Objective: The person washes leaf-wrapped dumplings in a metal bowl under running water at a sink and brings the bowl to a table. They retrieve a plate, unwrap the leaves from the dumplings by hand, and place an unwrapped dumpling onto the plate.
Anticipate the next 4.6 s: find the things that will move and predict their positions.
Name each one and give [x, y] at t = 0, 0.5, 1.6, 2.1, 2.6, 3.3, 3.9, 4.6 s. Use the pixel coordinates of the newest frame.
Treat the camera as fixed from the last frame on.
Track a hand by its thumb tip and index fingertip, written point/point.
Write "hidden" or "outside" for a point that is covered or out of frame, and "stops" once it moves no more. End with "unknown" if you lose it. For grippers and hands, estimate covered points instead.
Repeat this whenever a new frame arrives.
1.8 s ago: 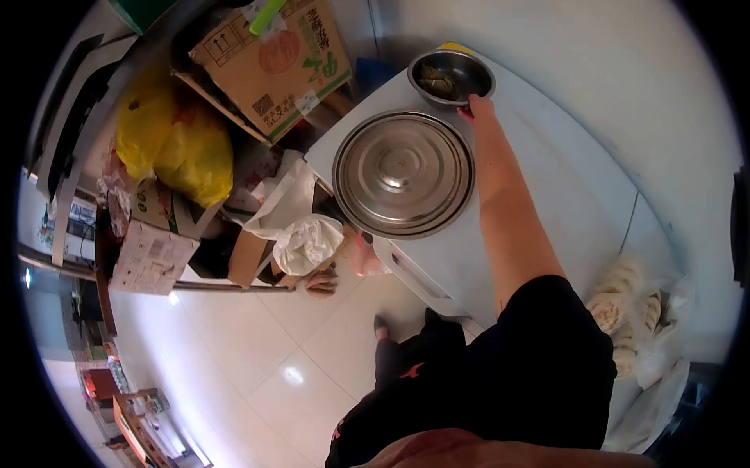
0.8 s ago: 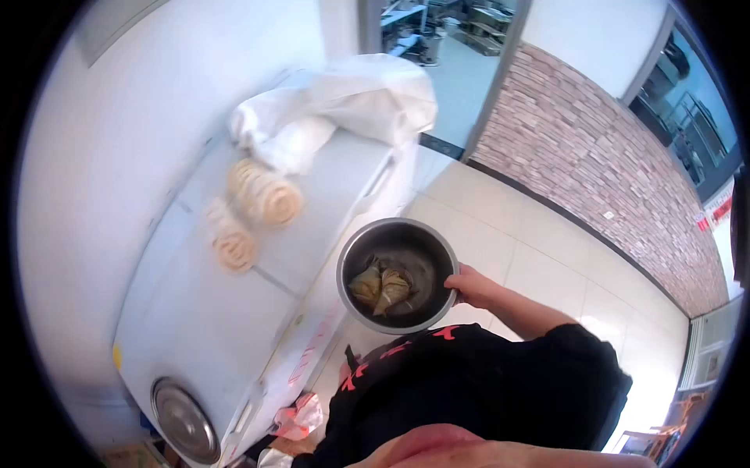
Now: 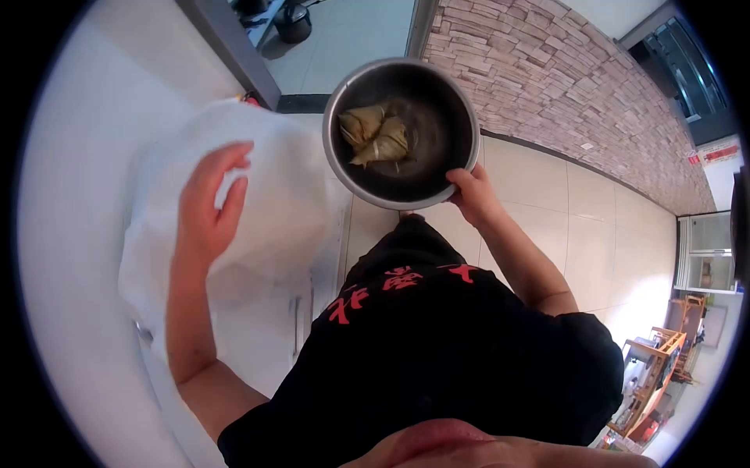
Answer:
round metal bowl: [401, 133] [364, 61] outside outside outside outside outside outside
leaf-wrapped dumpling: [362, 124] [342, 55] outside outside outside outside outside outside
leaf-wrapped dumpling: [386, 143] [370, 74] outside outside outside outside outside outside
left hand: [235, 181]/[245, 152] [269, 105]/[269, 78] outside outside outside outside outside outside
right hand: [448, 172]/[444, 159] [401, 76]/[395, 73] outside outside outside outside outside outside

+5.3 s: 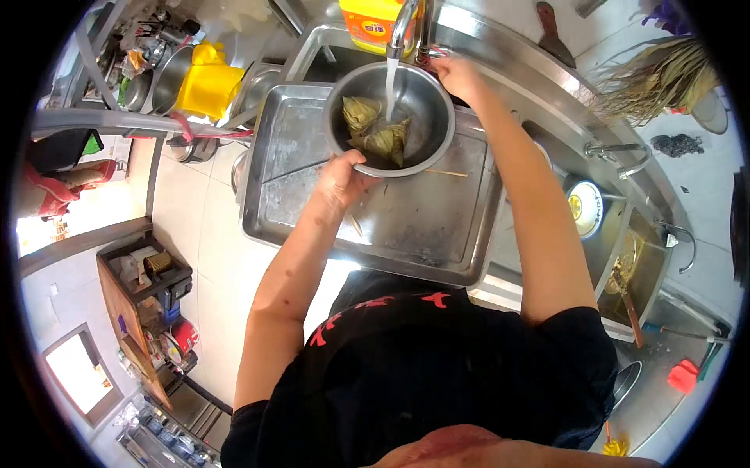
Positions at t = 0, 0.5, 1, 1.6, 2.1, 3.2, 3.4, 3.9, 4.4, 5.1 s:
round metal bowl: [389, 119] [390, 128] [379, 129] [376, 135] [373, 136] [376, 138] [374, 138] [372, 141] [367, 133] [369, 133]
leaf-wrapped dumpling: [360, 112] [371, 114] [373, 104] [385, 105] [376, 106] [385, 122] [383, 126] [372, 133] [360, 122] [359, 123]
leaf-wrapped dumpling: [386, 142] [394, 151] [382, 149] [380, 154] [378, 156] [391, 155] [389, 157] [382, 157] [383, 110] [383, 106]
left hand: [364, 156]/[371, 141] [369, 165]/[359, 142] [361, 163]/[344, 143] [359, 169]/[341, 147] [355, 170]/[339, 149] [359, 174]/[347, 150] [358, 175]/[347, 151] [358, 177]/[339, 153] [357, 170]/[339, 150] [354, 173]/[339, 149]
right hand: [437, 70]/[432, 64] [370, 133]/[379, 104] [380, 95]/[376, 104] [384, 104]/[377, 104] [373, 108]/[370, 94] [382, 99]/[371, 98] [380, 103]/[372, 105] [379, 125]/[379, 110] [386, 118]/[381, 104] [383, 88]/[378, 92]

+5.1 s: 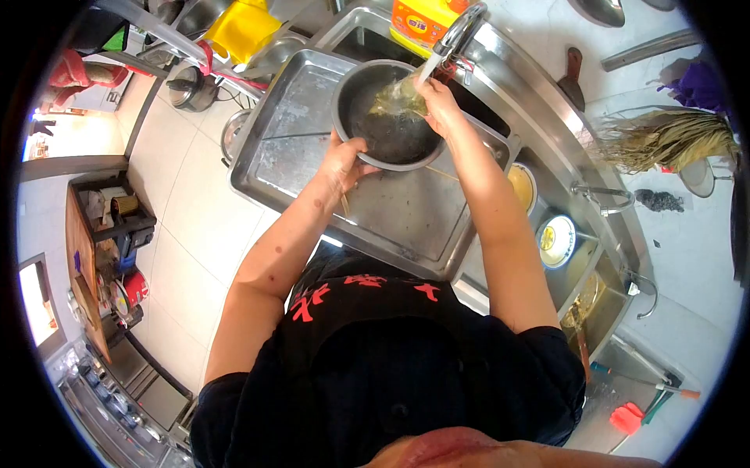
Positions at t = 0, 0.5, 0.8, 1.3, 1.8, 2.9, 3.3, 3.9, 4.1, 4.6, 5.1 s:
round metal bowl: [390, 115] [394, 120] [397, 120] [408, 124] [425, 122] [423, 129] [412, 127] [345, 120] [332, 121] [382, 115] [414, 120]
leaf-wrapped dumpling: [384, 103] hidden hidden hidden [440, 118] [435, 119] [425, 117] [353, 102] [338, 102] [387, 102] [383, 100]
leaf-wrapped dumpling: [409, 95] hidden hidden hidden [431, 140] [430, 145] [418, 144] [354, 134] [335, 132] [384, 130] [392, 137]
rectangular steel tray: [367, 164] [367, 164] [367, 164] [398, 175] [492, 241] [549, 286] [565, 276] stops
left hand: [367, 147]/[355, 123] [364, 152]/[374, 145] [362, 151]/[375, 138] [361, 145]/[373, 139] [385, 140]/[395, 137] [385, 149]/[393, 144] [376, 150]/[384, 143] [308, 150]/[319, 138] [297, 149]/[306, 138] [341, 137]/[351, 127] [373, 139]/[377, 116]
right hand: [415, 78]/[407, 81] [442, 105]/[448, 82] [491, 201]/[509, 193] [486, 258]/[497, 256] [499, 347]/[502, 351] [507, 353]/[502, 361] [562, 336]/[559, 332] [417, 84]/[413, 80] [412, 76]/[403, 81] [444, 86]/[443, 75] [393, 127]/[393, 93]

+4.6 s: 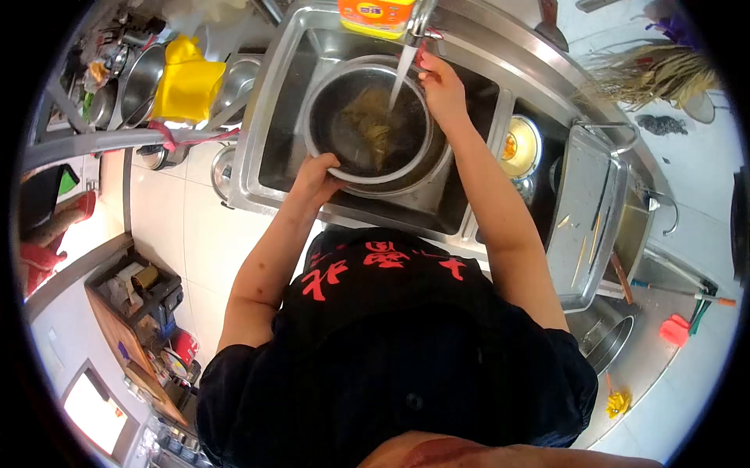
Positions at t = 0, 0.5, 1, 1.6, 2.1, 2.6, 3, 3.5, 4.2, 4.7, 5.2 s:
round metal bowl: [369, 123] [403, 117] [388, 120] [391, 117] [385, 113] [382, 116] [367, 115] [373, 119] [365, 120] [330, 135] [288, 167]
leaf-wrapped dumpling: [369, 108] [363, 106] [358, 104] [369, 100] [351, 100] hidden hidden hidden hidden hidden [275, 161]
leaf-wrapped dumpling: [376, 138] [387, 142] [398, 146] hidden hidden [374, 89] [367, 97] hidden hidden hidden [308, 152]
small faucet handle: [435, 35] [435, 35] hidden hidden hidden hidden hidden hidden [436, 55] [428, 49] [402, 46]
left hand: [337, 161]/[342, 145] [369, 154]/[364, 124] [356, 157]/[351, 130] [361, 152]/[356, 130] [352, 151]/[346, 124] [349, 151]/[345, 128] [338, 153]/[335, 130] [344, 160]/[343, 140] [337, 160]/[337, 141] [305, 183]/[310, 167] [276, 225]/[277, 202]
right hand: [423, 73]/[417, 61] [383, 130]/[372, 95] [365, 112]/[376, 95] [378, 124]/[392, 92] [366, 120]/[370, 84] [369, 97]/[369, 81] [365, 79]/[362, 84] [403, 80]/[403, 66] [443, 45]/[437, 57] [432, 46]/[430, 42] [428, 134]/[429, 120]

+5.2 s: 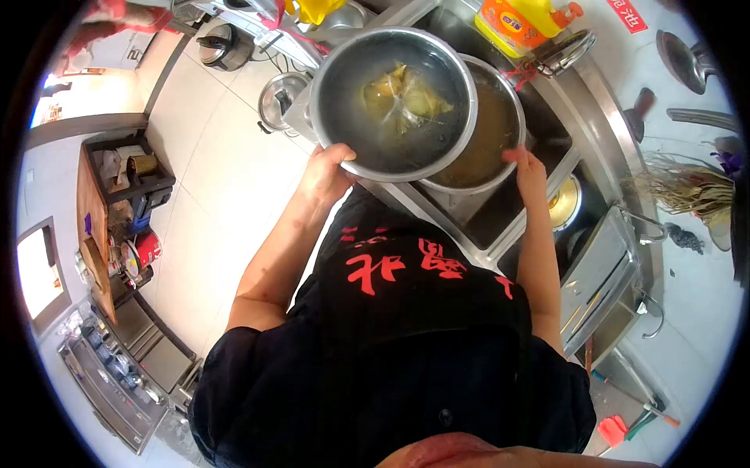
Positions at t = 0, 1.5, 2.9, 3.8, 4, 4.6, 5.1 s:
round metal bowl: [394, 104] [204, 237] [150, 343] [119, 335] [113, 329] [107, 308] [104, 303]
leaf-wrapped dumpling: [384, 91] [201, 239] [154, 347] [121, 337] [114, 330] [107, 308] [104, 302]
leaf-wrapped dumpling: [422, 102] [209, 231] [146, 338] [116, 332] [111, 327] [106, 306] [104, 302]
left hand: [352, 151]/[360, 132] [204, 294]/[200, 274] [148, 354]/[149, 350] [118, 347]/[119, 342] [115, 341]/[116, 336] [106, 324]/[105, 319] [100, 321]/[99, 314]
right hand: [513, 148]/[517, 138] [282, 162]/[274, 144] [129, 250]/[130, 249] [104, 327]/[106, 328] [100, 324]/[101, 323] [101, 303]/[101, 301] [103, 298]/[103, 296]

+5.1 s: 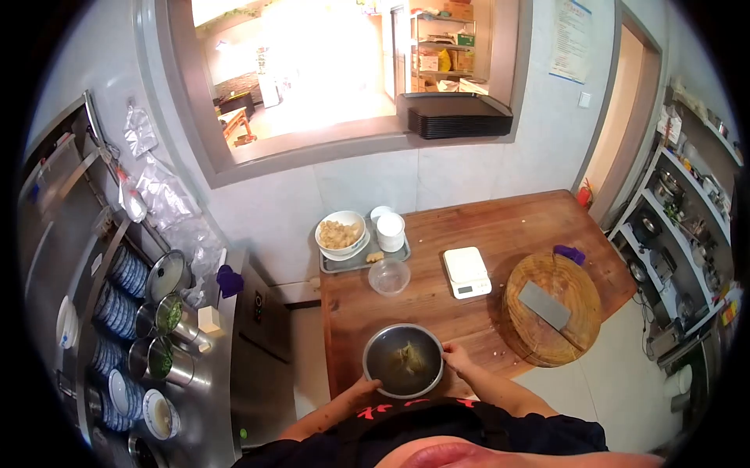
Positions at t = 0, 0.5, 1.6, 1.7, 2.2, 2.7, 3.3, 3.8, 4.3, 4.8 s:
left hand: [386, 386]/[392, 367] [379, 381]/[383, 378] [365, 350]/[367, 353] [367, 349]/[367, 353] [367, 348]/[368, 352] [367, 349]/[369, 351] [367, 349]/[369, 349] [372, 421]/[370, 418] [412, 438]/[407, 435] [410, 429]/[406, 425]
right hand: [437, 355]/[435, 351] [446, 369]/[445, 364] [441, 353]/[442, 349] [441, 351]/[441, 349] [441, 350]/[442, 351] [441, 351]/[441, 350] [445, 355]/[445, 349] outside [523, 435]/[524, 430] [493, 452]/[492, 452]

